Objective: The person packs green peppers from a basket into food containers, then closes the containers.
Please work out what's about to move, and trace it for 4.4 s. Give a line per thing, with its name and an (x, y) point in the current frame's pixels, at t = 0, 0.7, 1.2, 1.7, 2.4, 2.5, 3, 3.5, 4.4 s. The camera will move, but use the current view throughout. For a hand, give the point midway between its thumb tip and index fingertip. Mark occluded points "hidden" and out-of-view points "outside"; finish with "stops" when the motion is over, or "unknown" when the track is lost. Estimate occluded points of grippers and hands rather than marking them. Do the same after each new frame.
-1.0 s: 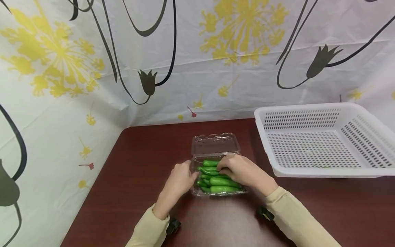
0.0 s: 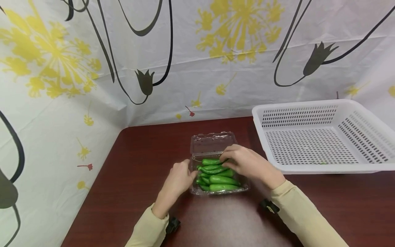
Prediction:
right hand: (225, 165) (238, 152) (246, 146) (256, 143) (271, 138) (273, 138) (291, 138) (304, 137) (327, 145)

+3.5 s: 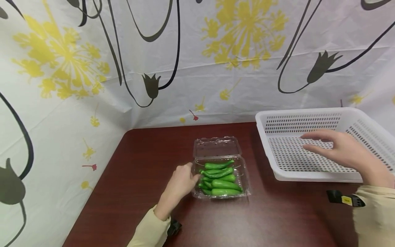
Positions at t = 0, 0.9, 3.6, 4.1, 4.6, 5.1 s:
long green pepper with thin stem: hidden hidden hidden hidden (324, 168) (325, 156)
right hand: (307, 143) (330, 152) unknown

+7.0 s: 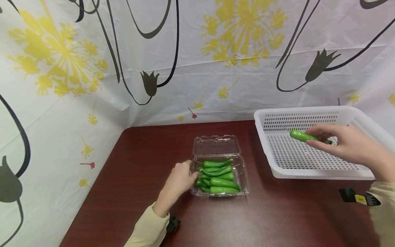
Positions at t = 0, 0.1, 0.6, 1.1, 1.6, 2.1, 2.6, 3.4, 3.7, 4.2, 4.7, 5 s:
long green pepper with thin stem: (308, 139) (306, 139) (298, 139) (292, 141) (286, 142) (279, 144) (273, 146) (264, 147) (260, 147) (252, 149) (245, 151) (239, 152)
right hand: (311, 142) (309, 142) (301, 143) (295, 144) (289, 145) (283, 148) (276, 149) (268, 150) (264, 150) (256, 152) (249, 154) (244, 155)

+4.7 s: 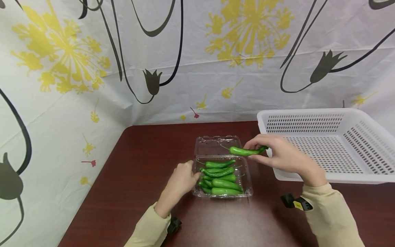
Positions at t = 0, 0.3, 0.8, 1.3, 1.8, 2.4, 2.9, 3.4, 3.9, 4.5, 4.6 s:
long green pepper with thin stem: (248, 152) (242, 153) (234, 157) (232, 159) (230, 161) (227, 164) (224, 167) (223, 170) (221, 171) (218, 172) (218, 172)
right hand: (252, 156) (247, 156) (238, 159) (236, 161) (234, 163) (231, 165) (228, 169) (227, 171) (225, 172) (221, 172) (220, 173)

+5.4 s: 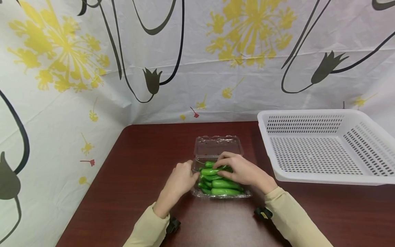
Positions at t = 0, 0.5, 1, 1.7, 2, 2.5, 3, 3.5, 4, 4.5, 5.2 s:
tapered green pepper: (210, 165) (210, 165) (214, 162) (218, 160) (217, 161) stops
left hand: (200, 170) (199, 169) (200, 170) (200, 170) (201, 171) (199, 167) (199, 164) (199, 162) stops
right hand: (219, 172) (219, 170) (223, 167) (225, 172) (225, 171) (226, 168) (229, 161) (234, 154) (234, 155) (237, 156) (240, 159)

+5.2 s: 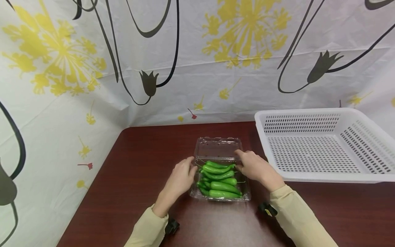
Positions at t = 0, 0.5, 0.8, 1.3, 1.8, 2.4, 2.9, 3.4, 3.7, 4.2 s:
clear plastic clamshell container: (219, 169) (218, 169) (218, 167) (217, 164) (216, 161) (216, 160) (216, 162) (217, 162) (216, 163) (218, 167)
left hand: (199, 162) (200, 162) (198, 161) (196, 160) (195, 159) (193, 157) (193, 157) (192, 156) stops
right hand: (239, 160) (238, 159) (240, 155) (242, 152) (240, 155) (241, 151) stops

